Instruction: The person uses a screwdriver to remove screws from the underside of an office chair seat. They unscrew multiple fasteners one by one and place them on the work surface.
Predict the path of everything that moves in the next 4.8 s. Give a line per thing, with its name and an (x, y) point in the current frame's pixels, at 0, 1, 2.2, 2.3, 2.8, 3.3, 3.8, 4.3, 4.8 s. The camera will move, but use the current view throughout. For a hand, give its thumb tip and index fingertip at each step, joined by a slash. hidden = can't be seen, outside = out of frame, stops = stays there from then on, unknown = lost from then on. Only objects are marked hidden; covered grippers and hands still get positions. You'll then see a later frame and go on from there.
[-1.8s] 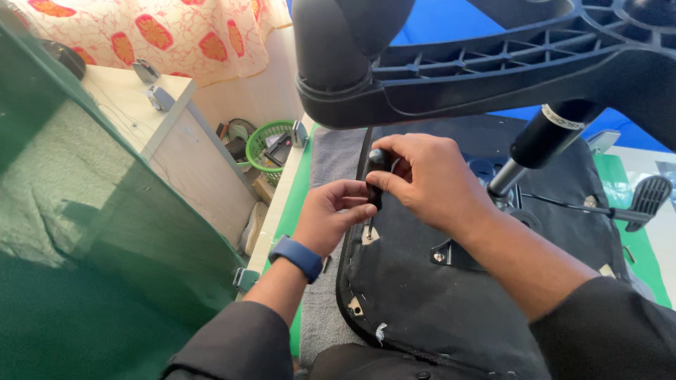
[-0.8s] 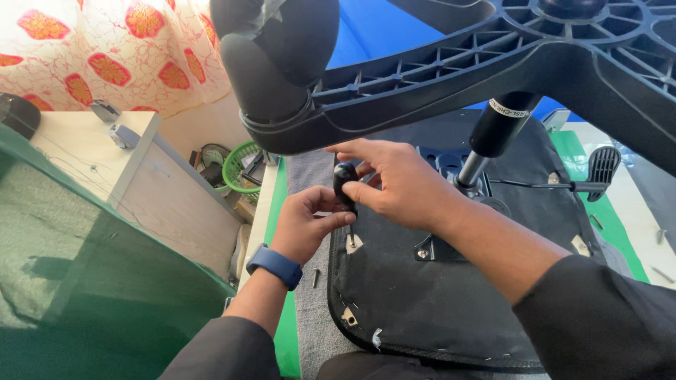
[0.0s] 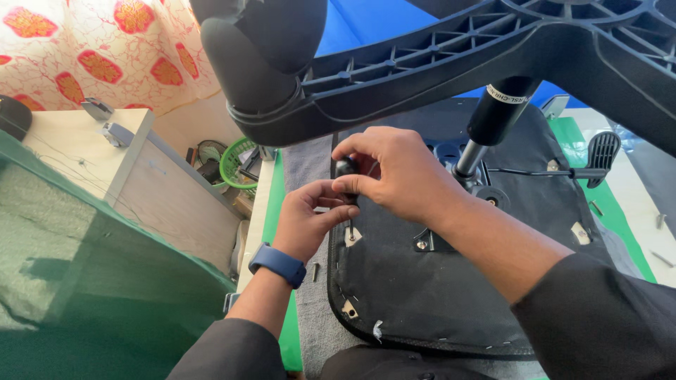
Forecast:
black-handled screwdriver: (349, 197) (354, 200) (354, 195) (351, 194) (352, 195) (358, 187) (359, 195) (355, 193) (352, 196)
left hand: (353, 212)/(348, 193) (349, 216)/(349, 188) (354, 210)/(353, 190) (354, 210)/(357, 187) (351, 210)/(351, 188) (354, 204)/(358, 186) (353, 204)/(362, 180) (352, 206)/(351, 182) (351, 207)/(349, 184)
right hand: (341, 184)/(338, 154) (354, 178)/(345, 154) (352, 178)/(347, 151) (355, 178)/(343, 150) (346, 179)/(338, 158) (357, 167)/(356, 139) (358, 182)/(347, 161) (351, 178)/(355, 148) (351, 188)/(340, 157)

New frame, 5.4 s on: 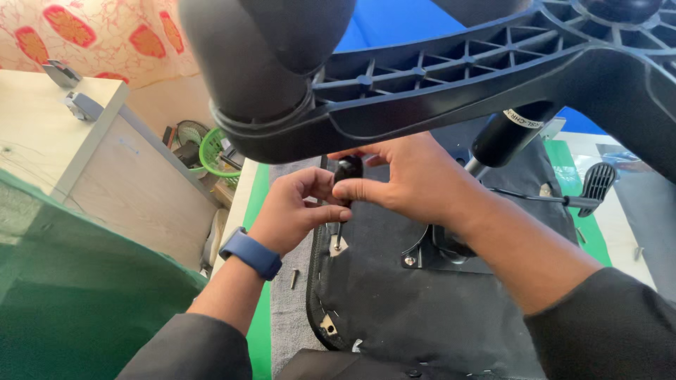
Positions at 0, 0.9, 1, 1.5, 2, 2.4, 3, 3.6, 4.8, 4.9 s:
left hand: (345, 214)/(339, 190) (354, 219)/(357, 188) (354, 221)/(357, 201) (348, 214)/(356, 201) (345, 221)/(348, 205) (350, 221)/(348, 197) (354, 214)/(348, 202) (349, 211)/(359, 190) (348, 219)/(344, 197) (343, 219)/(347, 197)
right hand: (340, 193)/(332, 151) (352, 172)/(342, 158) (351, 180)/(336, 153) (362, 181)/(339, 154) (363, 185)/(336, 157) (359, 189)/(349, 173) (353, 180)/(357, 163) (351, 166)/(342, 157) (343, 171)/(357, 157) (352, 167)/(356, 160)

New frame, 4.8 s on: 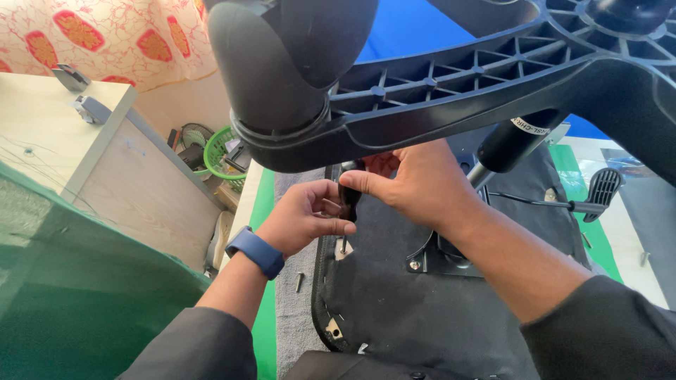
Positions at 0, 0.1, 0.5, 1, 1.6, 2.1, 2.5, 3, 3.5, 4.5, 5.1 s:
left hand: (352, 228)/(348, 206) (348, 228)/(351, 205) (350, 227)/(348, 204) (349, 231)/(355, 209) (347, 221)/(354, 202) (344, 218)/(348, 206) (341, 216)/(348, 201) (351, 221)/(352, 207) (350, 218)/(349, 203) (356, 223)/(350, 204) (349, 214)/(356, 186)
right hand: (349, 181)/(362, 167) (358, 177)/(361, 170) (357, 170)/(357, 162) (355, 179)/(364, 168) (353, 184)/(357, 171) (353, 184)/(356, 166) (353, 182)/(360, 155) (345, 185)/(356, 163) (351, 179)/(360, 163) (349, 181)/(366, 163) (367, 179)/(369, 167)

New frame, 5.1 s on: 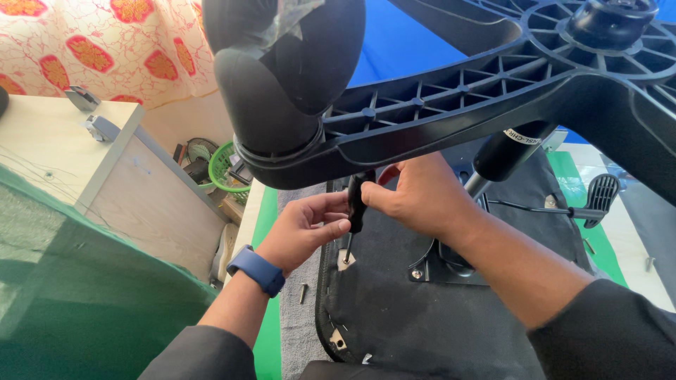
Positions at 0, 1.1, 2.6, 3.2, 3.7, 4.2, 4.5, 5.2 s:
left hand: (347, 224)/(354, 197) (340, 229)/(347, 206) (349, 240)/(353, 221) (350, 239)/(347, 217) (348, 231)/(346, 213) (350, 235)/(347, 217) (352, 233)/(356, 214) (348, 241)/(351, 217)
right hand: (363, 190)/(364, 178) (359, 191)/(357, 176) (344, 204)/(332, 177) (340, 202)/(345, 171) (341, 195)/(350, 178) (340, 197)/(350, 173) (351, 197)/(344, 172) (337, 192)/(346, 184)

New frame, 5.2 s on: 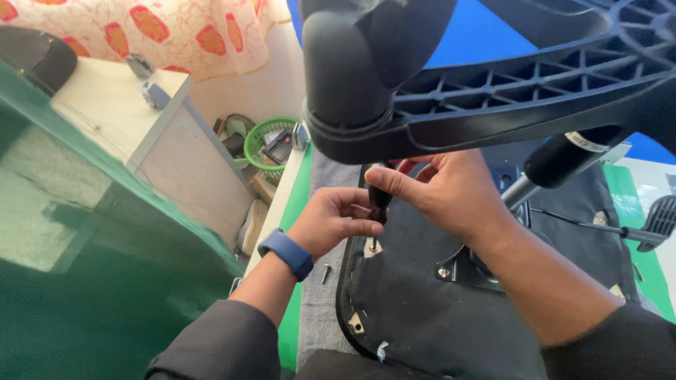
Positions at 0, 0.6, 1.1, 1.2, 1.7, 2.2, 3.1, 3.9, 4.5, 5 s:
black-handled screwdriver: (378, 203) (386, 201) (386, 200) (386, 201) (390, 199) stops
left hand: (377, 231)/(383, 207) (377, 220)/(382, 204) (377, 217)/(380, 195) (382, 215)/(387, 204) (382, 218)/(380, 203) (384, 214)/(385, 197) (388, 216)/(390, 199) (386, 213)/(396, 194) (381, 215)/(387, 194) (386, 216)/(390, 195)
right hand: (377, 179)/(386, 172) (387, 179)/(400, 162) (401, 176)/(404, 174) (401, 174)/(405, 172) (410, 181)/(387, 161) (404, 183)/(395, 163) (401, 180)/(398, 160) (404, 177)/(403, 164) (402, 181)/(407, 157) (397, 178)/(397, 153)

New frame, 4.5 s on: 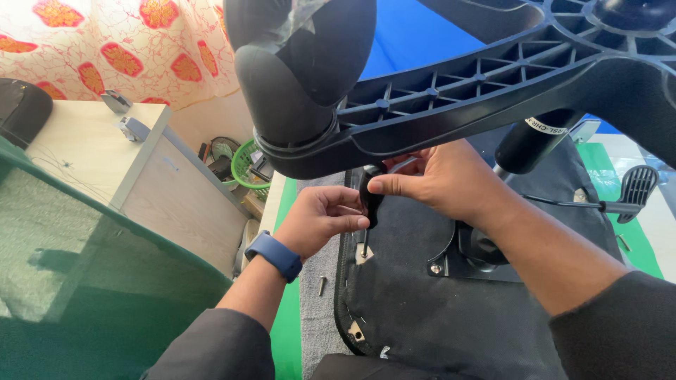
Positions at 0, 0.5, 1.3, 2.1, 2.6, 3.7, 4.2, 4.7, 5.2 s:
right hand: (376, 189)/(379, 166) (370, 186)/(368, 163) (373, 180)/(371, 170) (364, 182)/(372, 161) (363, 185)/(368, 164) (357, 191)/(352, 169) (359, 192)/(361, 170) (364, 187)/(373, 173) (363, 189)/(363, 171)

